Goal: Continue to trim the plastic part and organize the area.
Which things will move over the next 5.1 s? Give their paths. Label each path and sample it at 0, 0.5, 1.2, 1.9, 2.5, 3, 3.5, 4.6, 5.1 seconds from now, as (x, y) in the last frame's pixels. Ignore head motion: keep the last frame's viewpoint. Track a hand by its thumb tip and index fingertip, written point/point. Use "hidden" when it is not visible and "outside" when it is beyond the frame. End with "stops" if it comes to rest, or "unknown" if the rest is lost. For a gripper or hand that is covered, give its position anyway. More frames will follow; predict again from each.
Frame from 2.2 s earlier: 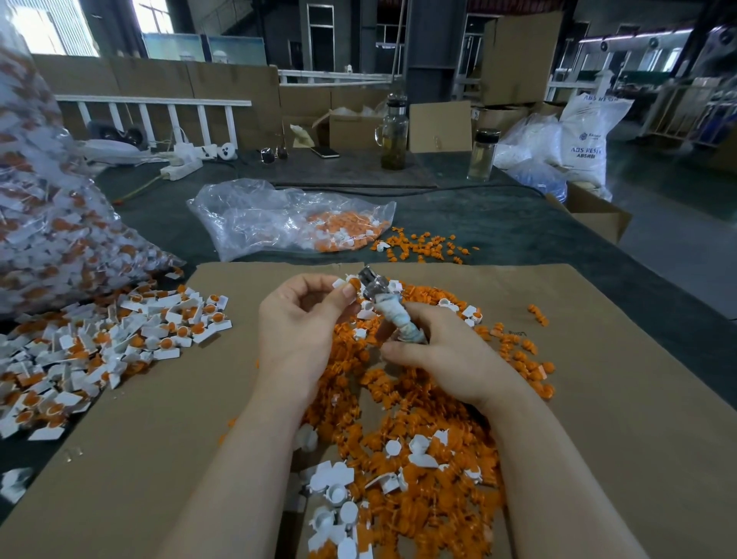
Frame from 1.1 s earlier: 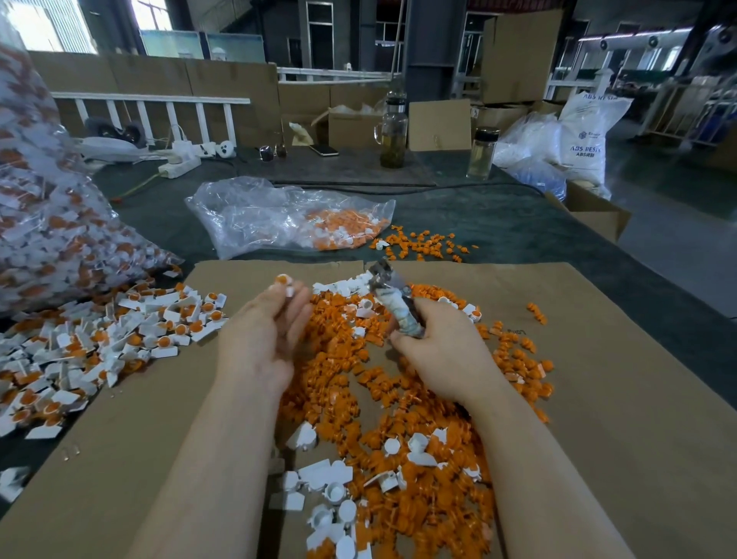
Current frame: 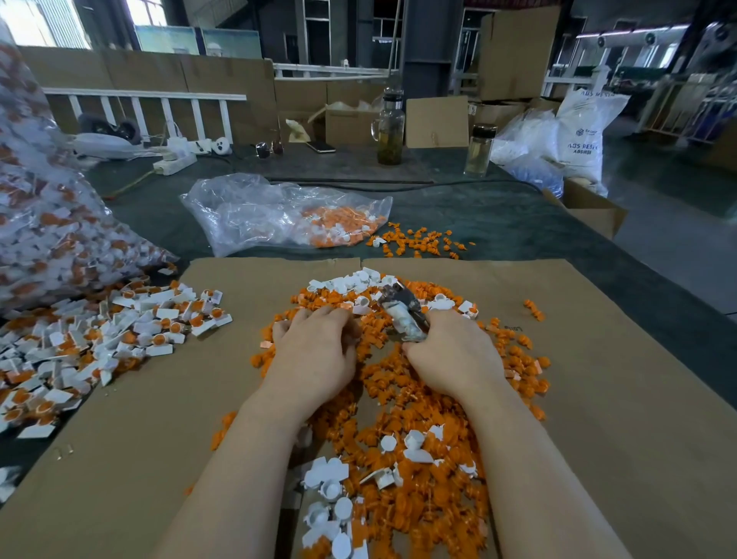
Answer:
metal pliers with taped red handles: (403, 315) (390, 315) (388, 312) (357, 335) (360, 332) (358, 335) (349, 337) (406, 268) (405, 270)
small white and orange plastic part: hidden hidden (322, 288) (286, 279) (301, 279) (302, 281) (295, 282) (370, 290) (373, 288)
left hand: (350, 330)/(357, 326) (353, 318)/(355, 318) (330, 312)/(326, 283) (300, 278)/(286, 275) (310, 283)/(302, 278) (313, 285)/(300, 280) (309, 284)/(296, 284) (371, 299)/(365, 299) (378, 301)/(369, 298)
right hand: (407, 337)/(417, 340) (389, 339)/(399, 341) (387, 334)/(400, 333) (369, 352)/(364, 334) (371, 350)/(365, 317) (364, 354)/(366, 333) (357, 360)/(360, 346) (379, 285)/(385, 278) (378, 286)/(389, 285)

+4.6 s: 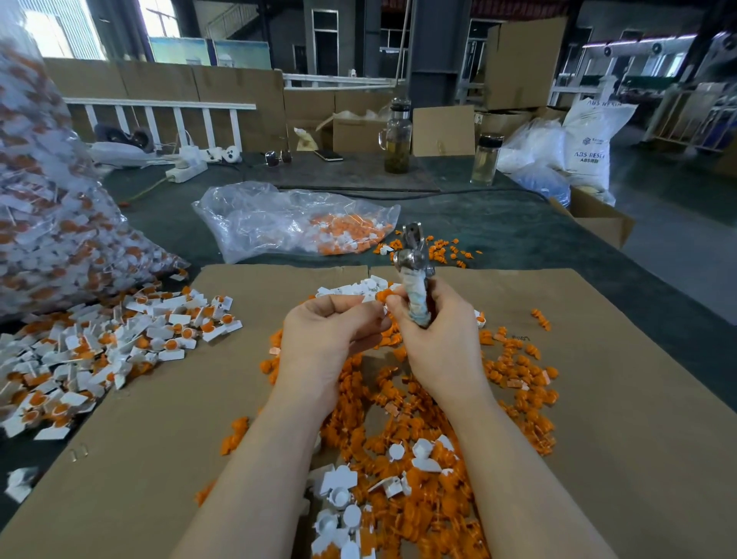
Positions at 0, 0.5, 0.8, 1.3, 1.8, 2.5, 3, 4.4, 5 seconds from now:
metal pliers with taped red handles: (415, 277) (414, 279) (406, 279) (407, 284) (396, 314) (387, 317) (414, 309) (417, 320) (421, 315)
small white and orange plastic part: (379, 299) (381, 296) (379, 297) (361, 299) (357, 289) (343, 289) hidden hidden hidden
left hand: (380, 307)/(373, 307) (387, 309)/(378, 306) (384, 307)/(374, 305) (371, 298)/(364, 300) (358, 294)/(357, 294) (345, 296)/(347, 297) (176, 325)/(177, 311) (361, 330)/(345, 300) (393, 307)/(370, 273)
right hand: (388, 293)/(393, 287) (387, 294)/(397, 294) (385, 296)/(393, 290) (388, 313)/(387, 301) (379, 349)/(382, 336) (381, 344)/(384, 346) (410, 326)/(427, 337) (425, 344)/(432, 321) (430, 339)/(436, 329)

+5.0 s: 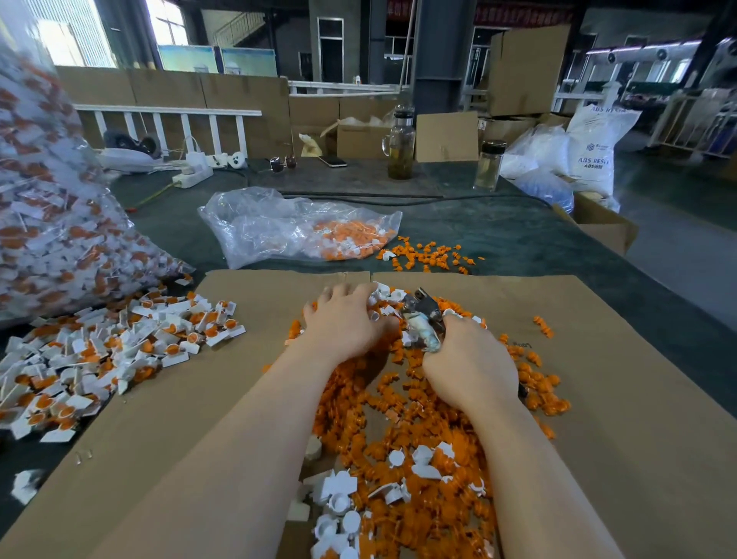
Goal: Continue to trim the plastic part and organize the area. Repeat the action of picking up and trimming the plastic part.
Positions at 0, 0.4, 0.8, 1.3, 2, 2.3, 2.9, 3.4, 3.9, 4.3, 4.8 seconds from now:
metal pliers with taped red handles: (423, 322) (425, 322) (422, 324) (423, 323) (372, 330) (360, 323) (395, 315) (384, 344) (412, 291) (419, 268) (405, 270)
small white and orange plastic part: hidden hidden hidden hidden hidden hidden hidden (361, 355) (356, 328) (369, 324) (373, 321)
left hand: (395, 313)/(372, 279) (403, 294)/(386, 267) (389, 306)/(381, 298) (371, 351)/(374, 349) (378, 301)/(378, 322) (356, 286)/(351, 304) (388, 370)/(389, 358) (375, 348)/(368, 353) (360, 327)/(358, 329) (371, 331)/(368, 334) (373, 324)/(370, 327)
right hand: (432, 345)/(438, 335) (435, 345)/(440, 313) (431, 345)/(438, 317) (432, 347)/(438, 320) (375, 360)/(374, 318) (379, 354)/(383, 299) (404, 358)/(415, 357) (383, 384)/(411, 378) (392, 337)/(401, 338) (387, 315)/(394, 298) (379, 314)/(395, 296)

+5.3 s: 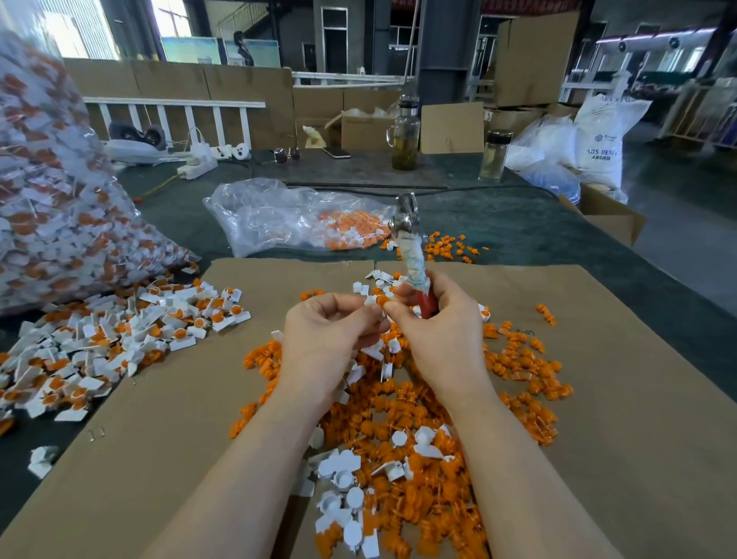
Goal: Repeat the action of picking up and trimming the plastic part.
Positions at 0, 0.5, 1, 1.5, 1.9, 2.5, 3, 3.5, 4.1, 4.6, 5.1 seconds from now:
metal pliers with taped red handles: (411, 254) (410, 252) (406, 258) (398, 286) (385, 272) (398, 280) (391, 307) (390, 314) (382, 311) (404, 289) (411, 300)
small white and orange plastic part: (377, 301) (375, 298) (360, 295) (350, 295) (375, 300) (353, 292) (341, 284) (340, 282) (336, 285) (250, 279) hidden
left hand: (377, 309)/(375, 310) (376, 304)/(371, 306) (365, 296)/(360, 299) (352, 292)/(350, 295) (371, 301)/(369, 305) (353, 293)/(350, 295) (341, 287)/(342, 288) (338, 287)/(342, 288) (335, 286)/(339, 289) (250, 282)/(255, 280) (199, 303)/(200, 294)
right hand: (382, 298)/(399, 281) (383, 297)/(397, 276) (389, 307)/(388, 296) (394, 330)/(391, 321) (380, 306)/(383, 289) (393, 327)/(391, 321) (393, 356)/(388, 337) (395, 368)/(383, 340) (398, 346)/(379, 332) (406, 318)/(413, 332) (421, 324)/(427, 331)

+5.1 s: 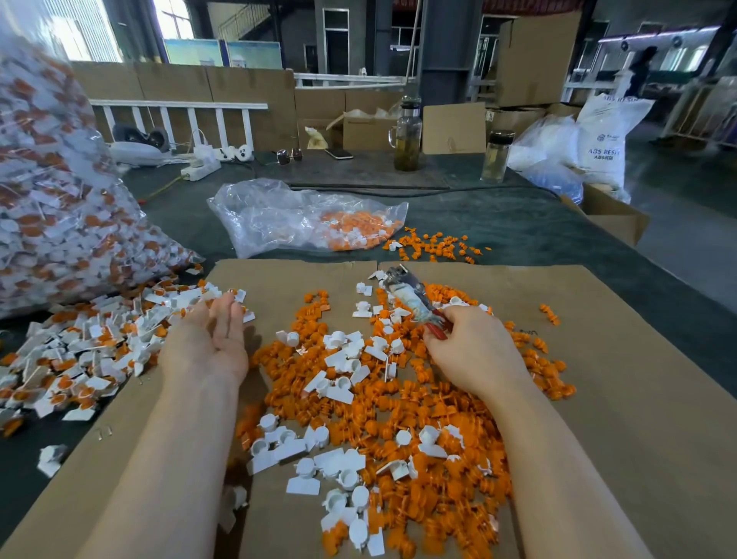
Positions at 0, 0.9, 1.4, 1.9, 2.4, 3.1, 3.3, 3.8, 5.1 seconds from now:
metal pliers with taped red handles: (415, 301) (401, 315) (411, 289) (410, 275) (411, 264) (409, 262) (404, 263) (404, 264) (397, 291)
small white and orange plastic part: hidden hidden hidden (356, 308) (364, 307) (371, 302) (375, 300) (382, 296) (357, 287)
left hand: (204, 304)/(205, 295) (346, 334)/(342, 314) (346, 328)/(363, 316) (371, 313)/(349, 304) (389, 316)/(366, 299) (375, 310)/(369, 304) (382, 309)/(376, 307) (382, 302)/(377, 295) (360, 291)/(357, 291)
right hand: (424, 324)/(431, 332) (412, 336)/(421, 324) (421, 314)/(431, 322) (409, 305)/(413, 297) (395, 298)/(401, 295) (392, 295)/(401, 284) (394, 298)/(401, 284) (392, 298)/(402, 285) (396, 344)/(389, 329)

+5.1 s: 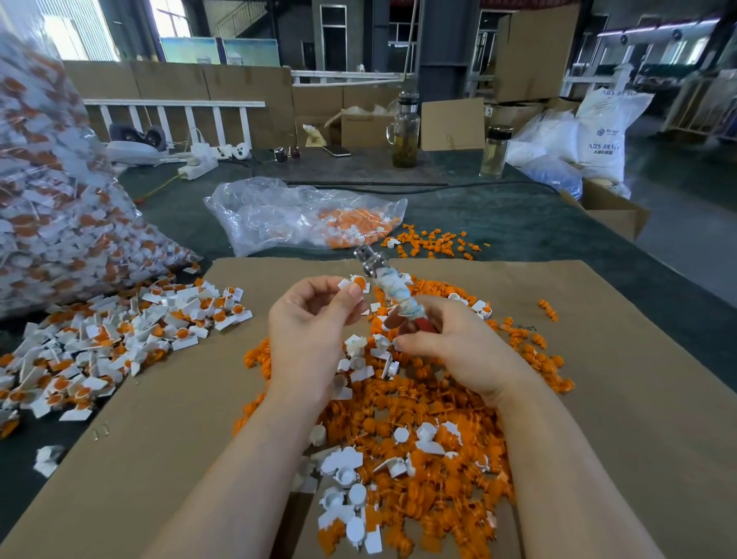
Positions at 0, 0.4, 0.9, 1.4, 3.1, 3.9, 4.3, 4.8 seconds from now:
metal pliers with taped red handles: (394, 287) (397, 279) (391, 269) (381, 297) (412, 307) (398, 314) (415, 270) (404, 257)
small white and orange plastic part: (354, 284) (356, 288) (374, 300) (334, 276) hidden hidden hidden hidden
small white plastic part: hidden hidden hidden hidden (284, 333) (299, 311) (334, 311) (362, 296)
left hand: (357, 287)/(353, 287) (361, 291)/(355, 291) (376, 300)/(370, 302) (336, 281)/(335, 277) (166, 291)/(175, 286) (304, 305)/(296, 305) (333, 296)/(330, 296) (363, 305)/(360, 299)
right hand: (393, 340)/(386, 325) (390, 317)/(390, 313) (382, 302)/(384, 287) (377, 341)/(378, 319) (419, 336)/(436, 342) (402, 340)/(415, 334) (407, 303)/(410, 301) (385, 294)/(392, 288)

